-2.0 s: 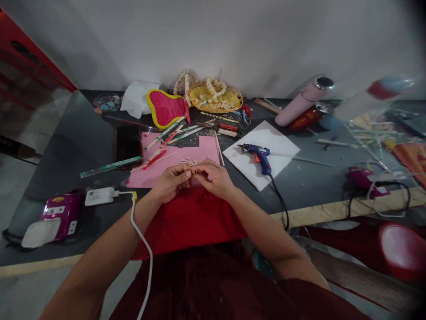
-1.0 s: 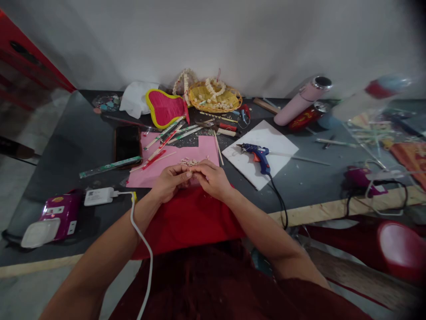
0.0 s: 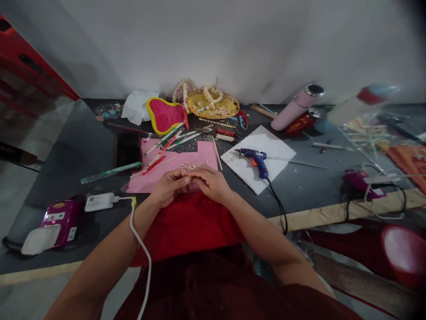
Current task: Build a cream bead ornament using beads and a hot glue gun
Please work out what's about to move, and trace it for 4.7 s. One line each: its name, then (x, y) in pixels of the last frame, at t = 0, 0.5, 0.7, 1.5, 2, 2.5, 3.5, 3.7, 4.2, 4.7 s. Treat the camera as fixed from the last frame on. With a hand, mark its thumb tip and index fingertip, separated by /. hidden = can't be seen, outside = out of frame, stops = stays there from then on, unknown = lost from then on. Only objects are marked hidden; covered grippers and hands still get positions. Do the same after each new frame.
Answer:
blue hot glue gun: (256, 157) (256, 157) (256, 157) (256, 157) (256, 157) (255, 156) (211, 165) (208, 167) stops
small cream bead ornament: (189, 178) (180, 169) (179, 168) (180, 169) (181, 172) (181, 170) (177, 166) stops
left hand: (190, 179)/(192, 177) (180, 168)/(181, 170) (179, 168)/(180, 170) (181, 171)/(181, 173) (183, 173)/(182, 174) (182, 171)/(183, 171) (177, 168)/(177, 170) (176, 167)/(173, 171) stops
right hand: (194, 179)/(186, 175) (207, 167)/(202, 164) (204, 173)/(198, 171) (199, 177)/(194, 175) (212, 170)/(208, 168) (257, 165)/(263, 168) (215, 177)/(212, 175) (212, 179)/(209, 178) stops

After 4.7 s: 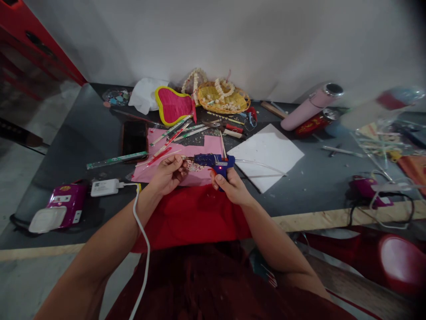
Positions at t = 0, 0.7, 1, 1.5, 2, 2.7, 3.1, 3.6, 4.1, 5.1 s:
blue hot glue gun: (216, 163) (216, 163) (226, 157) (259, 154) (260, 157) stops
small cream bead ornament: (183, 159) (183, 159) (184, 160) (185, 161) (185, 161) (194, 166) (194, 167) (194, 167) (194, 167) (194, 173)
left hand: (183, 160)/(180, 164) (183, 159)/(181, 162) (184, 160)/(181, 163) (185, 162)/(183, 164) (185, 162)/(184, 164) (194, 167)/(193, 169) (195, 168)/(194, 170) (194, 169)/(195, 170) (194, 168)/(195, 171) (196, 173)/(195, 175)
right hand: (217, 175)/(216, 174) (218, 175)/(215, 173) (230, 167)/(223, 165) (259, 158)/(262, 167) (204, 171)/(199, 168) (201, 169)/(198, 168) (199, 169)/(198, 168) (201, 170)/(198, 170) (200, 170)/(198, 169) (197, 175)/(193, 171)

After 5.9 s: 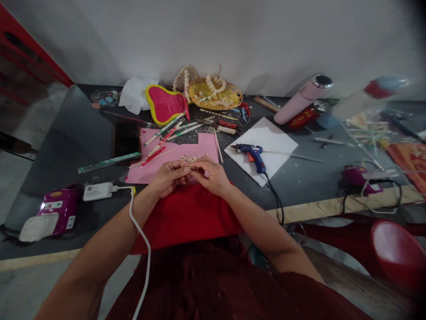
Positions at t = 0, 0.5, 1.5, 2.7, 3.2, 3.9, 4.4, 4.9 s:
blue hot glue gun: (252, 152) (252, 152) (250, 149) (219, 157) (216, 160) stops
small cream bead ornament: (188, 169) (187, 171) (186, 165) (183, 161) stops
left hand: (190, 170)/(192, 169) (190, 171)/(190, 171) (187, 168)/(187, 170) (183, 163)/(181, 166) stops
right hand: (192, 172)/(188, 167) (192, 173)/(187, 169) (246, 154)/(246, 150) (223, 168)/(220, 162) (221, 170)/(218, 164) stops

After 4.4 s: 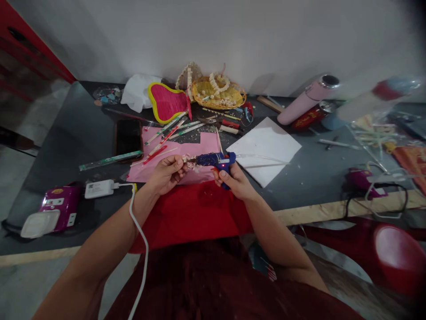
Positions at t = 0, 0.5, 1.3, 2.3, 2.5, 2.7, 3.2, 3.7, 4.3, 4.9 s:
blue hot glue gun: (218, 161) (217, 161) (259, 148) stops
small cream bead ornament: (185, 160) (184, 159) (184, 159) (186, 161) (190, 164) (192, 165) (191, 165) (192, 166) (191, 166) (192, 172)
left hand: (184, 162)/(181, 166) (184, 161)/(181, 164) (183, 162)/(181, 164) (185, 163)/(183, 167) (189, 166)/(188, 167) (191, 168)/(191, 168) (192, 168)/(192, 167) (191, 169)/(192, 168) (190, 167)/(192, 169) (192, 172)/(190, 175)
right hand: (221, 172)/(219, 165) (222, 171)/(219, 166) (262, 151)/(267, 154) (198, 165)/(194, 165) (199, 165)/(197, 166) (198, 166)/(195, 167) (199, 167)/(196, 166) (198, 168)/(196, 168) (197, 170)/(193, 164) (196, 172)/(190, 169)

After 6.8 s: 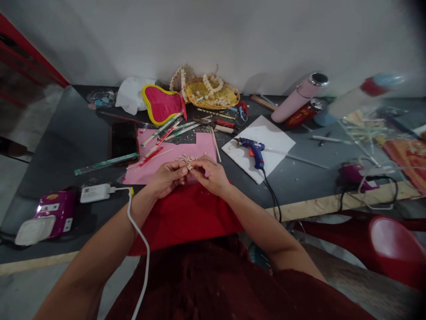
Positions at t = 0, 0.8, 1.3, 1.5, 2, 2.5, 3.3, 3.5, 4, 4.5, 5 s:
right hand: (193, 171)/(188, 166) (192, 174)/(188, 162) (194, 168)/(194, 168) (194, 169)/(194, 168) (193, 170)/(193, 170) (195, 168)/(192, 167) (192, 174)/(188, 165) (192, 175)/(187, 165) (192, 175)/(187, 167) (193, 175)/(189, 161) (260, 151)/(264, 150)

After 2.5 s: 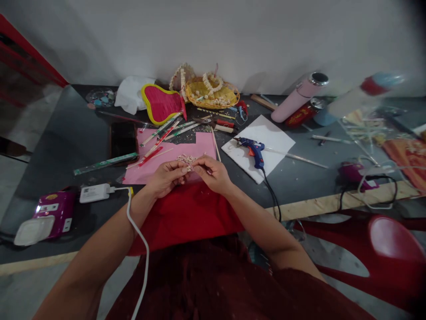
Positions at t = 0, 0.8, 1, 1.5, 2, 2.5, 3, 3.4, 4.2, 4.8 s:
blue hot glue gun: (254, 147) (254, 147) (254, 147) (254, 147) (254, 147) (254, 148) (259, 143) (236, 145) (220, 161) (220, 161)
right hand: (195, 168)/(191, 166) (191, 173)/(188, 165) (191, 175)/(187, 165) (192, 175)/(187, 167) (192, 175)/(189, 161) (259, 150)/(264, 150) (261, 148)/(263, 156) (237, 160)/(233, 155) (226, 170)/(220, 172) (225, 172)/(221, 175)

